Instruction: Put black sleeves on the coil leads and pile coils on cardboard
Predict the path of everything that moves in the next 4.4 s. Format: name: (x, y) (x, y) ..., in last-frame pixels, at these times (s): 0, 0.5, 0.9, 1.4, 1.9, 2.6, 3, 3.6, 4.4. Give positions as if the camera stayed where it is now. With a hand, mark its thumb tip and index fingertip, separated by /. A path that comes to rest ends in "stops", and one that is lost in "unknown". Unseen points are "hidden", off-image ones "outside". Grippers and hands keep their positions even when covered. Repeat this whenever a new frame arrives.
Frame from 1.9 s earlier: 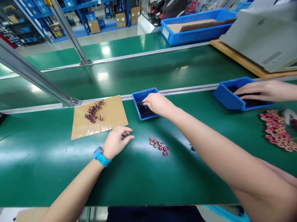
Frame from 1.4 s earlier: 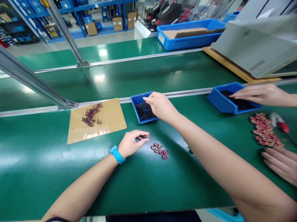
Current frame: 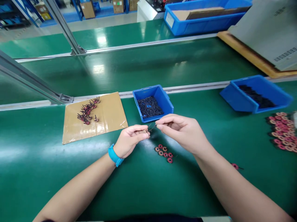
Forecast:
right hand: (158, 126)/(157, 124) (157, 126)/(156, 125) (157, 126)/(155, 125) (156, 131)/(154, 132) (155, 131)/(153, 129) (153, 129)/(151, 130) (153, 130)/(152, 128) (160, 128)/(155, 116) (160, 122)/(154, 121)

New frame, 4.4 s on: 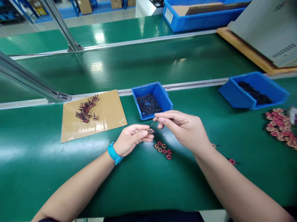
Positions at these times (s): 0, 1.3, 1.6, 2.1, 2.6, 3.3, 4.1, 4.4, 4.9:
copper-wound ring coil: (150, 131) (102, 127) (89, 127) (89, 120) stops
copper-wound ring coil: (156, 146) (156, 146) (156, 146) (156, 146) (151, 140) (147, 131) stops
thin black sleeves: hidden hidden hidden hidden (154, 97) (159, 125) (157, 125) (157, 125) (156, 130)
left hand: (147, 133)/(149, 127) (108, 129)/(105, 126) (92, 127)/(86, 128) (141, 145)/(140, 139) (155, 145)/(156, 138) (149, 137)/(147, 129) stops
right hand: (159, 119)/(153, 118) (144, 105)/(142, 108) (143, 109)/(141, 108) (148, 101)/(143, 103) (156, 97)/(151, 97) (158, 127)/(160, 124) (158, 126)/(159, 125) (158, 126)/(158, 125) (158, 130)/(159, 129)

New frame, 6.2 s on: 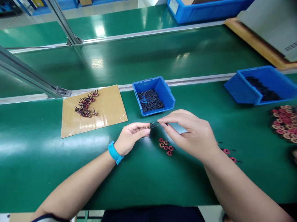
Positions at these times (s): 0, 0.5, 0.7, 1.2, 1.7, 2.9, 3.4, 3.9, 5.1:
copper-wound ring coil: (148, 127) (149, 129) (150, 129) (149, 128) (150, 129) (150, 132) (129, 126) (90, 122) (91, 117)
copper-wound ring coil: (161, 145) (161, 145) (161, 145) (161, 145) (161, 145) (161, 145) (161, 145) (161, 145) (153, 128)
thin black sleeves: (156, 123) (154, 127) (153, 130) (155, 126) (153, 127) hidden hidden hidden hidden
left hand: (150, 131)/(150, 125) (151, 134)/(151, 126) (152, 134)/(151, 126) (149, 130)/(149, 125) (150, 132)/(149, 126) (152, 134)/(154, 129) (130, 129)/(129, 121) (93, 120)/(87, 121) (155, 133)/(154, 126)
right hand: (165, 123)/(160, 125) (163, 127)/(158, 129) (160, 129)/(155, 132) (159, 125)/(155, 123) (156, 128)/(155, 129) (155, 128)/(153, 131) (158, 103)/(152, 102) (143, 97)/(142, 101) (163, 118)/(162, 118)

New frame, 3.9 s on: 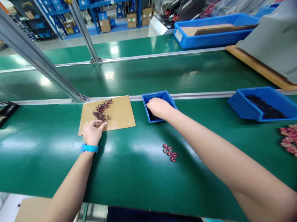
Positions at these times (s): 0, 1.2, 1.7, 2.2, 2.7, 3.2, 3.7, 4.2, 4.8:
copper-wound ring coil: (105, 123) (109, 118) stops
copper-wound ring coil: (166, 151) (159, 133) (158, 132) (159, 133) (159, 133) (158, 131) (160, 133) (160, 134) (158, 129)
thin black sleeves: hidden (165, 123) (164, 124) (162, 125) (162, 126) (161, 129) (165, 127) (162, 127) hidden
left hand: (106, 122)/(101, 122) (161, 136)/(160, 131) (160, 134)/(159, 131) (160, 135)/(159, 132) (160, 135)/(159, 132) (158, 133)/(158, 129) (160, 135)/(159, 132) (160, 136)/(159, 134) (157, 133)/(157, 130)
right hand: (152, 106)/(150, 110) (168, 123)/(167, 123) (166, 125)/(165, 123) (164, 126)/(163, 124) (164, 126)/(162, 125) (164, 130)/(162, 130) (168, 124)/(168, 124) (165, 126)/(164, 126) (163, 110)/(160, 108)

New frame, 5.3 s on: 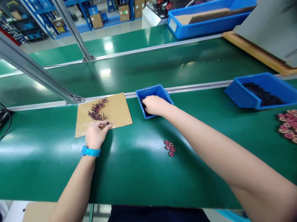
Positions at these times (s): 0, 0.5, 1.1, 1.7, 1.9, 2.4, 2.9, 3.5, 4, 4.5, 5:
copper-wound ring coil: (108, 124) (101, 120) stops
red ring coil: (168, 147) (168, 147) (156, 137) (149, 129) (149, 129) (149, 128) (150, 128) (150, 128) (150, 127) (151, 129) (151, 130)
thin black sleeves: hidden hidden (153, 94) (158, 119) (158, 120) (158, 121) (156, 121) (155, 124) (154, 125) (157, 120) (154, 124)
left hand: (111, 125)/(108, 124) (146, 136)/(141, 133) (160, 141)/(160, 135) (149, 130)/(149, 127) (149, 130)/(149, 127) (149, 129)/(148, 126) (149, 130)/(150, 127) (149, 130)/(150, 125) (149, 130)/(150, 127) (151, 131)/(154, 130) (151, 131)/(155, 130)
right hand: (148, 107)/(145, 107) (149, 101)/(145, 103) (157, 95)/(152, 96) (160, 119)/(160, 119) (161, 121)/(160, 119) (161, 122)/(159, 121) (159, 122)/(157, 121) (158, 124)/(157, 122) (158, 126)/(155, 123) (159, 121)/(159, 121) (157, 123)/(154, 123)

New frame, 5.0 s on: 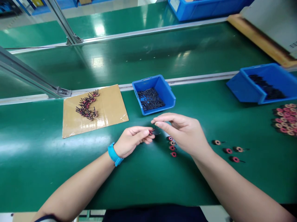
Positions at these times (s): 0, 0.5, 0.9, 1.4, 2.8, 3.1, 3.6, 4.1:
red ring coil: (151, 132) (151, 133) (151, 144) (92, 123) (94, 115) stops
red ring coil: (170, 139) (170, 139) (170, 139) (170, 139) (152, 128) stops
thin black sleeves: hidden hidden hidden hidden (165, 115) (164, 115) (161, 119) (160, 121)
left hand: (150, 132)/(154, 130) (150, 133)/(153, 133) (154, 145)/(150, 137) (97, 122)/(91, 123) (158, 133)/(155, 125) stops
right hand: (156, 123)/(153, 122) (157, 129)/(149, 119) (147, 104)/(145, 101) (146, 101)/(141, 103) (164, 118)/(162, 115) (163, 118)/(162, 115) (163, 117)/(163, 114) (161, 118)/(161, 115)

